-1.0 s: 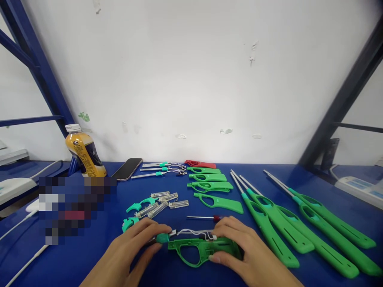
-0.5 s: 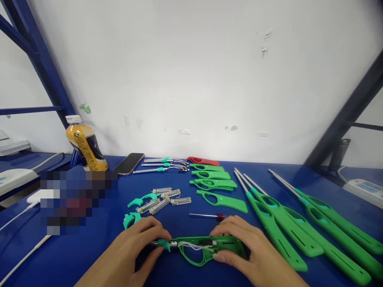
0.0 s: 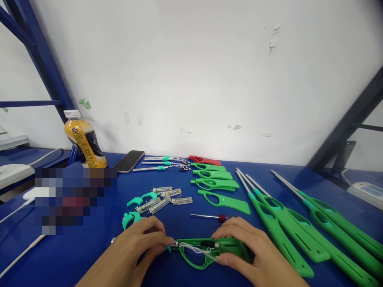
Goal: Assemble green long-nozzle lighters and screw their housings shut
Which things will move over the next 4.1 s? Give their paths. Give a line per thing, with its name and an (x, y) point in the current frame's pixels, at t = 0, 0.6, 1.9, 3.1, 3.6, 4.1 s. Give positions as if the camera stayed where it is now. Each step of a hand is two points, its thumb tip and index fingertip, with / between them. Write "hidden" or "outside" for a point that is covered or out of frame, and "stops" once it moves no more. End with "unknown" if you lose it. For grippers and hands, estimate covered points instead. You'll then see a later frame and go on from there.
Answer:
right hand: (213, 255)/(211, 246) (213, 255)/(210, 246) (213, 249)/(209, 248) (217, 244)/(216, 253) (216, 247)/(213, 254) (211, 257)/(213, 258)

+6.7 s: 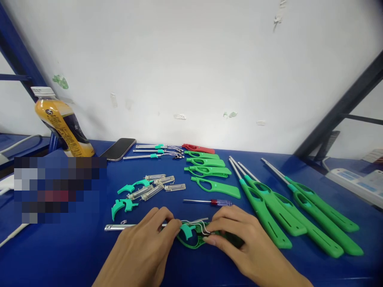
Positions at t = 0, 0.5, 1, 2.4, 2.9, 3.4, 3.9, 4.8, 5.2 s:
teal plastic trigger: (187, 231) (195, 235) stops
left hand: (158, 231)/(177, 233) (173, 228)/(188, 234) (178, 226)/(187, 233) (170, 229)/(190, 231) (182, 237)/(190, 239) (181, 241)/(189, 244) (180, 239)/(188, 241) (177, 240)/(187, 243) (177, 240)/(187, 245)
right hand: (205, 235)/(203, 239) (203, 243)/(205, 247) (205, 244)/(208, 250) (202, 244)/(208, 243) (204, 244)/(211, 245) (205, 246)/(208, 252) (201, 247)/(209, 248) (200, 245)/(199, 238) (197, 240)/(196, 238)

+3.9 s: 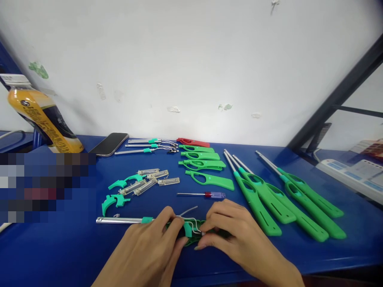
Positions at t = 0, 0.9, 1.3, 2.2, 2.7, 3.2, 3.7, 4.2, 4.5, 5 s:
left hand: (173, 233)/(181, 233) (170, 234)/(180, 235) (171, 234)/(180, 238) (167, 233)/(177, 240) (171, 234)/(180, 238) (170, 234)/(181, 236) (171, 236)/(182, 234) (169, 233)/(180, 234) stops
right hand: (194, 240)/(202, 240) (193, 237)/(192, 230) (190, 232)/(189, 230) (193, 249)/(196, 228) (201, 231)/(202, 244) (198, 231)/(204, 244) (200, 232)/(206, 248) (203, 237)/(208, 252) stops

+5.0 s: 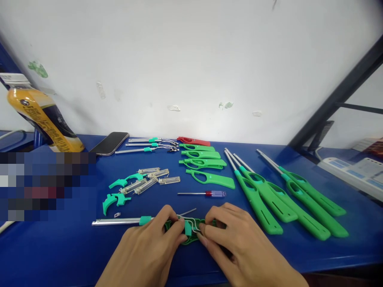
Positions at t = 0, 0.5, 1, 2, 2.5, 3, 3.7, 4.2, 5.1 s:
left hand: (170, 229)/(180, 234) (160, 212)/(174, 211) (156, 211)/(164, 221) (158, 214)/(169, 221) (163, 214)/(171, 219) (163, 214)/(174, 221) (161, 214)/(171, 225) (163, 212)/(168, 227) (167, 212)/(184, 217)
right hand: (204, 233)/(206, 250) (201, 234)/(202, 239) (198, 236)/(191, 222) (197, 234)/(191, 223) (197, 233)/(191, 223) (197, 233)/(191, 223) (198, 233)/(191, 221) (198, 232)/(191, 219) (200, 231)/(184, 217)

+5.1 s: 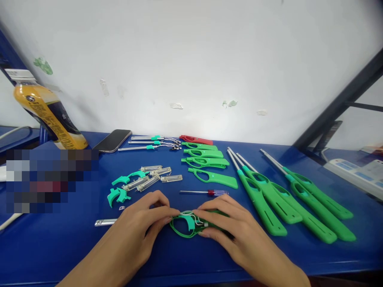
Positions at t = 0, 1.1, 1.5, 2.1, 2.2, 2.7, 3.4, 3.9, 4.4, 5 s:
left hand: (169, 210)/(186, 216) (167, 211)/(187, 219) (166, 213)/(184, 221) (166, 211)/(184, 219) (166, 212)/(183, 220) (166, 212)/(185, 218) (164, 213)/(182, 219) (166, 213)/(183, 217) (131, 192)/(138, 188) (119, 201)/(123, 209)
right hand: (202, 229)/(186, 216) (204, 227)/(186, 212) (203, 228)/(187, 216) (202, 228)/(187, 217) (202, 228)/(186, 218) (202, 229)/(186, 220) (201, 229)/(189, 222) (221, 198)/(209, 195) (213, 204)/(202, 196) (183, 182)/(177, 179)

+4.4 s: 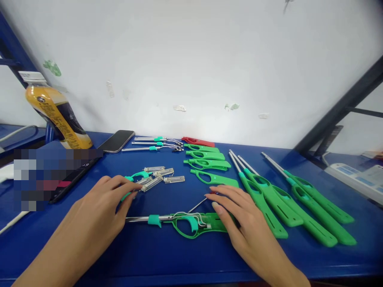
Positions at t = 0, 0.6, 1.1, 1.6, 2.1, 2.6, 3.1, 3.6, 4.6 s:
clear plastic gas tank: (175, 179) (175, 179) (178, 181) (217, 190) (213, 205) (210, 209) (209, 213) (203, 225) (233, 193)
small metal clip: hidden hidden hidden (134, 194) (179, 212) (184, 204) (192, 207) (186, 216) hidden
left hand: (135, 192)/(142, 189) (123, 200)/(127, 208) unknown
right hand: (216, 206)/(204, 197) (185, 184)/(179, 180) (176, 180)/(179, 179) (214, 192)/(209, 187) (209, 206)/(204, 204) (206, 210)/(201, 206) (204, 215)/(196, 211) (200, 226)/(186, 213) (222, 194)/(222, 193)

